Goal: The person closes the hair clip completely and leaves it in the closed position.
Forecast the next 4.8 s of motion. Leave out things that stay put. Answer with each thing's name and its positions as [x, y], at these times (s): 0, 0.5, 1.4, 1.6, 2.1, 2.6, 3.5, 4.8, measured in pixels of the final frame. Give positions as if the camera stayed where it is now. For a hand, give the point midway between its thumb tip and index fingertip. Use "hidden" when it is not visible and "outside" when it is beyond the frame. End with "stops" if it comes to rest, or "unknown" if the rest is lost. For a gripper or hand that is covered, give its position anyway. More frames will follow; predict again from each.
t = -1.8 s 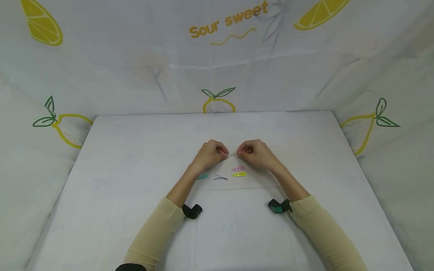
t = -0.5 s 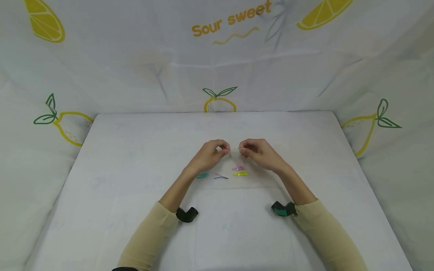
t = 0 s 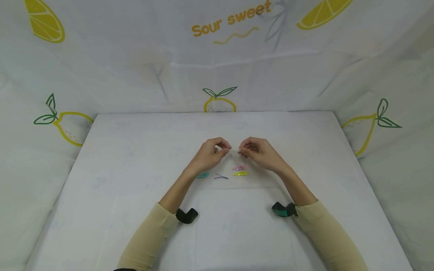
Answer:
white snap hair clip: [235, 150] [235, 151] [236, 152] [236, 153] [238, 156] [238, 158] stops
left hand: [234, 150] [235, 153] [236, 155] [235, 156] [236, 159] [236, 161] stops
right hand: [246, 152] [246, 152] [246, 154] [247, 154] [248, 157] [249, 160] stops

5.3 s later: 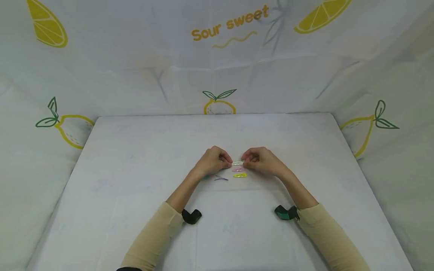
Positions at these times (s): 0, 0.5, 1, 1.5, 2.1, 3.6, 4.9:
left hand: [236, 165] [236, 166] [233, 168] [230, 170] [224, 173] [221, 182] [221, 183]
right hand: [249, 164] [248, 164] [244, 166] [238, 170] [234, 176] [233, 183] [231, 186]

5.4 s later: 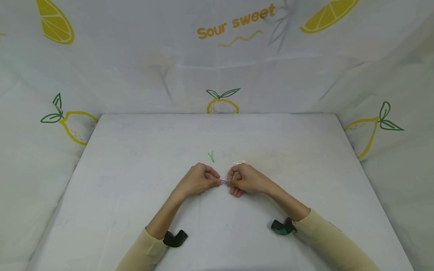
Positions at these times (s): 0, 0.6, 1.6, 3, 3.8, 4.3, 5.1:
purple snap hair clip: [224, 181] [225, 179] [225, 173] [226, 172] [225, 170] [227, 169] [227, 161]
left hand: [225, 182] [226, 181] [227, 175] [228, 177] [227, 174] [227, 174] [227, 165]
right hand: [234, 185] [235, 181] [235, 177] [234, 175] [234, 172] [236, 171] [238, 163]

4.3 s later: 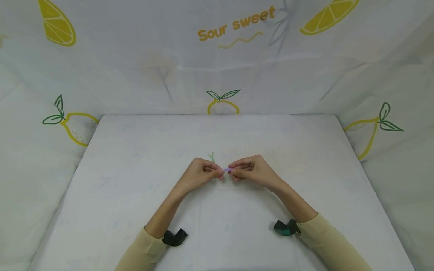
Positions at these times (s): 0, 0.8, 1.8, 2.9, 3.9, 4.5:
purple snap hair clip: [227, 170] [228, 162] [227, 160] [226, 162] stops
left hand: [228, 174] [227, 166] [226, 163] stops
right hand: [236, 171] [238, 163] [238, 162] stops

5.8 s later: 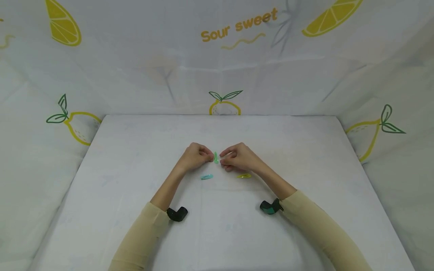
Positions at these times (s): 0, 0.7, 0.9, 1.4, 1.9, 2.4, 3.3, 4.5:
light green snap hair clip: [216, 157] [216, 158] [215, 159] [215, 159] [215, 158] [216, 158] [218, 158] [228, 166]
left hand: [217, 157] [218, 154] [218, 153] [218, 153] [217, 152] [217, 153] [220, 153] [228, 169]
right hand: [226, 160] [223, 162] [222, 162] [222, 161] [222, 160] [223, 160] [226, 161] [238, 167]

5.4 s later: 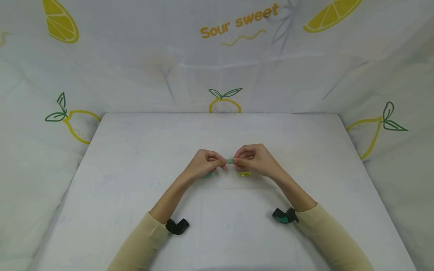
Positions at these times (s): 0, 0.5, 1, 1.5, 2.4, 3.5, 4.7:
light green snap hair clip: [230, 160] [230, 162] [231, 163] [231, 165] [229, 166] [228, 166] [225, 169]
left hand: [231, 164] [231, 166] [231, 166] [230, 168] [228, 170] [227, 169] [221, 169]
right hand: [239, 162] [241, 163] [242, 165] [241, 168] [240, 169] [239, 169] [231, 170]

